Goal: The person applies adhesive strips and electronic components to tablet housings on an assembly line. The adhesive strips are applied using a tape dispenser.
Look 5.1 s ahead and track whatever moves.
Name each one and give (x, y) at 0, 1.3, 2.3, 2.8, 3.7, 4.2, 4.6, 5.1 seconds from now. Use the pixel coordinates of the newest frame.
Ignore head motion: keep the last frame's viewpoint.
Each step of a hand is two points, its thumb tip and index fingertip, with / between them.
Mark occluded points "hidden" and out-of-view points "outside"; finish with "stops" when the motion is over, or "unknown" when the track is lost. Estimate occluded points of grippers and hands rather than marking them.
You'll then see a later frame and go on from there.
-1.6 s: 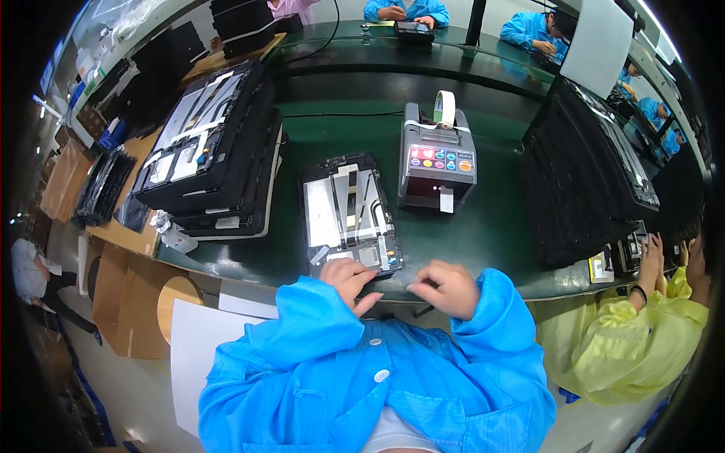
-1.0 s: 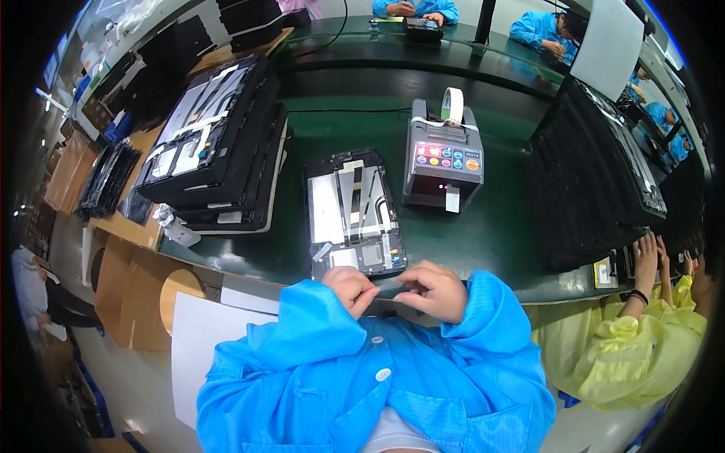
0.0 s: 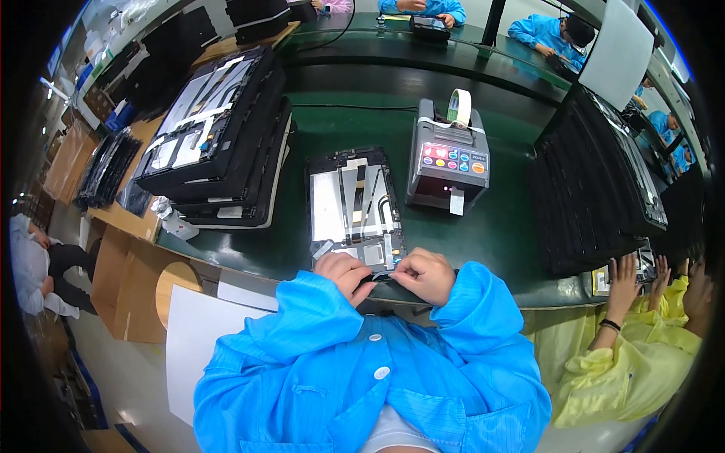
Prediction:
left hand: (370, 287)/(367, 272) (367, 281)/(366, 269) (379, 290)/(392, 276) (378, 284)/(393, 265) (377, 275)/(383, 265) (336, 263)/(340, 239) (323, 271)/(307, 246) (322, 263)/(312, 245)
right hand: (394, 277)/(401, 272) (402, 275)/(408, 261) (423, 267)/(432, 248) (422, 269)/(432, 246) (422, 270)/(431, 249) (422, 266)/(430, 246) (410, 249)/(417, 233) (400, 248)/(389, 249)

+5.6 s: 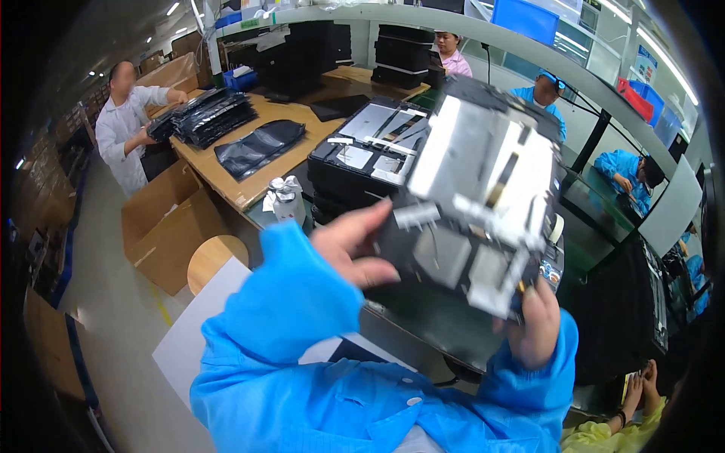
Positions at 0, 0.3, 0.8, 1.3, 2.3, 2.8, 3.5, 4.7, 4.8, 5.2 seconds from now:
tablet housing with silver panel and flex cables: (478, 187) (395, 112) (386, 126) (404, 140) (444, 137) (411, 142) (408, 141) (426, 138) (419, 136) (413, 134)
stack of taped tablet housings with white-edged base: (362, 170) (362, 170) (362, 170) (395, 189) (423, 185) (400, 186) (399, 183) (414, 178) (407, 177) (408, 174)
flat black cover panel: hidden hidden hidden (317, 166) (317, 166) (317, 166) (315, 166) (273, 83) (295, 75) (349, 94)
left hand: (391, 275)/(385, 201) (329, 144)/(327, 118) (325, 142)/(324, 123) (341, 246)/(316, 225) (329, 217)/(330, 214) (328, 205)/(316, 199) (320, 181)/(313, 187) (255, 114)/(246, 120) (255, 97)/(253, 121) (248, 171)/(258, 172)
right hand: (532, 289)/(507, 267) (445, 153)/(429, 170) (425, 158)/(435, 180) (399, 280)/(415, 248) (413, 268)/(417, 249) (393, 265)/(408, 236) (392, 261)/(410, 230) (403, 266)/(411, 247) (405, 267)/(408, 249) (399, 263)/(408, 241)

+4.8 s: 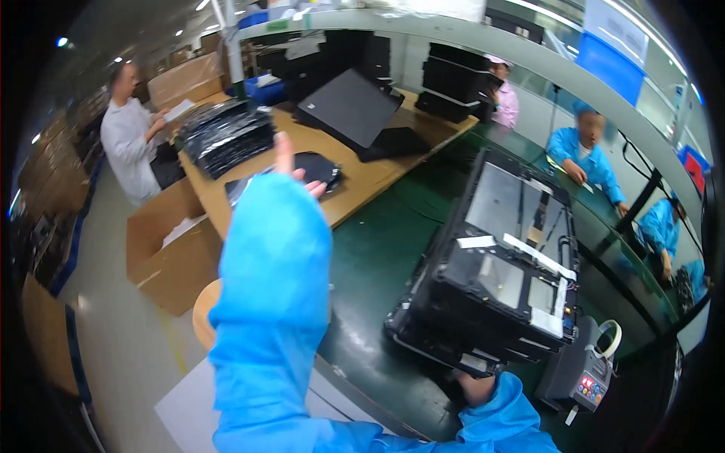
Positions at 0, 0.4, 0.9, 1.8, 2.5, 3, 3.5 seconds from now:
tablet housing with silver panel and flex cables: (519, 240) (515, 239) (494, 206) (402, 129) stops
stack of taped tablet housings with white-edged base: (485, 277) (490, 277) (467, 257) (401, 180) (417, 185) stops
flat black cover panel: (349, 108) (422, 146) (422, 146) hidden hidden hidden hidden
tall stack of black tablet housings: (634, 402) (634, 402) (634, 402) (634, 402) (634, 402) (620, 405) (617, 404)
left hand: (289, 136)/(285, 162) (276, 259)/(290, 249) (370, 344)/(366, 333) (351, 339)/(354, 333) (377, 324)/(376, 310) (548, 443)/(546, 430) (577, 390)/(576, 388)
right hand: (457, 371)/(464, 350) (452, 366)/(466, 341) (435, 341)/(462, 304) (376, 296)/(399, 266) (499, 445)/(506, 427) outside outside/(587, 449)

